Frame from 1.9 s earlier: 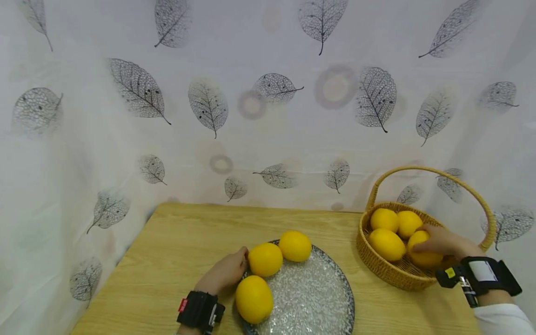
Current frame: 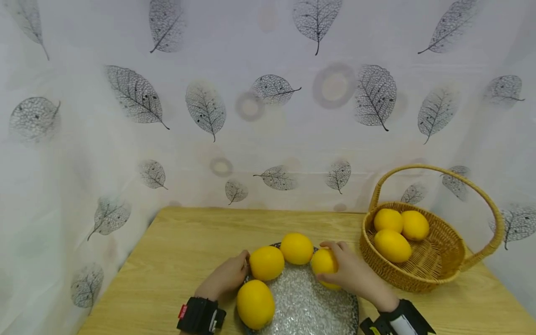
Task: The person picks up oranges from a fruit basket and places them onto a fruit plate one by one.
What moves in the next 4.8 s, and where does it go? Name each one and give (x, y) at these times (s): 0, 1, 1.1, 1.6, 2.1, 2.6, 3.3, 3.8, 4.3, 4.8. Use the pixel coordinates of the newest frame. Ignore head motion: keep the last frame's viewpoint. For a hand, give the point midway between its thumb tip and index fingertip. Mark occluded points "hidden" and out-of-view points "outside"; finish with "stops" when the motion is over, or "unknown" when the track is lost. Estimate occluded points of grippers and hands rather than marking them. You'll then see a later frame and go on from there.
right hand: (317, 262) (319, 265) (319, 265) (317, 262) (317, 260) (317, 261) (351, 225) (405, 208) (404, 223) (402, 223)

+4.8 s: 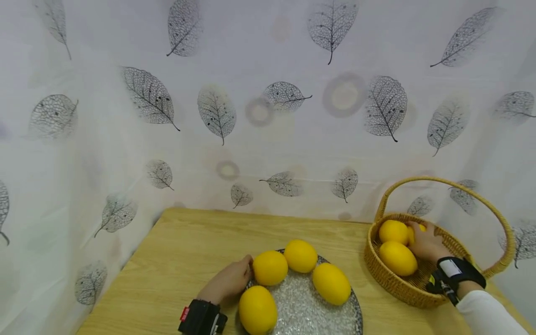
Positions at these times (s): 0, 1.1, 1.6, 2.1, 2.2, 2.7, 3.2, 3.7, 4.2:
yellow-orange oval orange: (418, 235) (420, 233) (397, 219) (326, 260) (317, 264) (295, 287) (292, 291) (288, 295) (289, 297)
right hand: (408, 234) (414, 234) (389, 218) (317, 257) (308, 265) (285, 288) (281, 296) (280, 298) (279, 301)

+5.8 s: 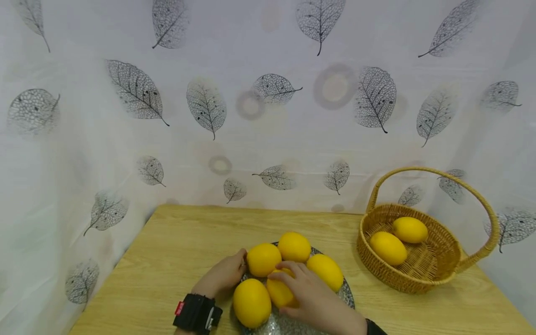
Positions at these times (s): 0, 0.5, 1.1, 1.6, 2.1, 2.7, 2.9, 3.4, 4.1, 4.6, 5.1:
yellow-orange oval orange: (410, 230) (410, 230) (410, 230) (410, 230) (410, 230) (407, 227) (407, 227) (406, 226) (410, 220) (397, 216) (372, 248)

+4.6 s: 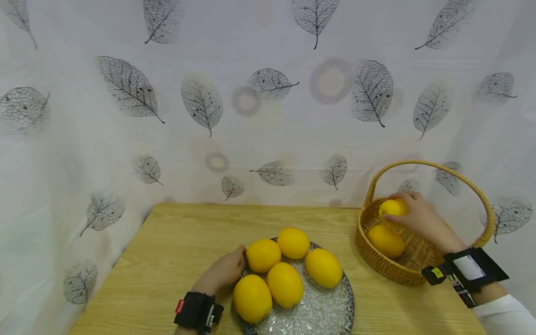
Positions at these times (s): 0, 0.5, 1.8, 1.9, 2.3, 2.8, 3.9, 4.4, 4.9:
yellow-orange oval orange: (394, 210) (370, 243) (284, 326) stops
right hand: (386, 207) (360, 241) outside outside outside (268, 334) (270, 332) (273, 316) (327, 230)

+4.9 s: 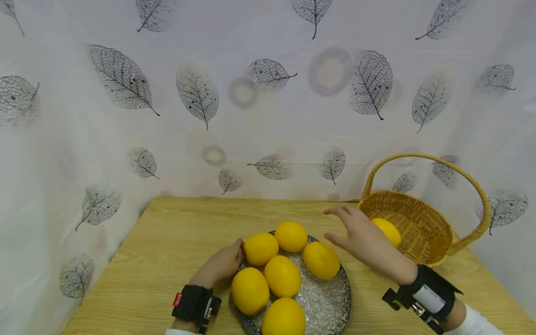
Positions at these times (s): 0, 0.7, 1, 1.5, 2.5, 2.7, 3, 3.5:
yellow-orange oval orange: (384, 233) (384, 233) (381, 236) (381, 236) (387, 236) (383, 234) (360, 248) hidden
right hand: (325, 224) (367, 220) (368, 225) (367, 227) (375, 232) (370, 231) (351, 242) unknown

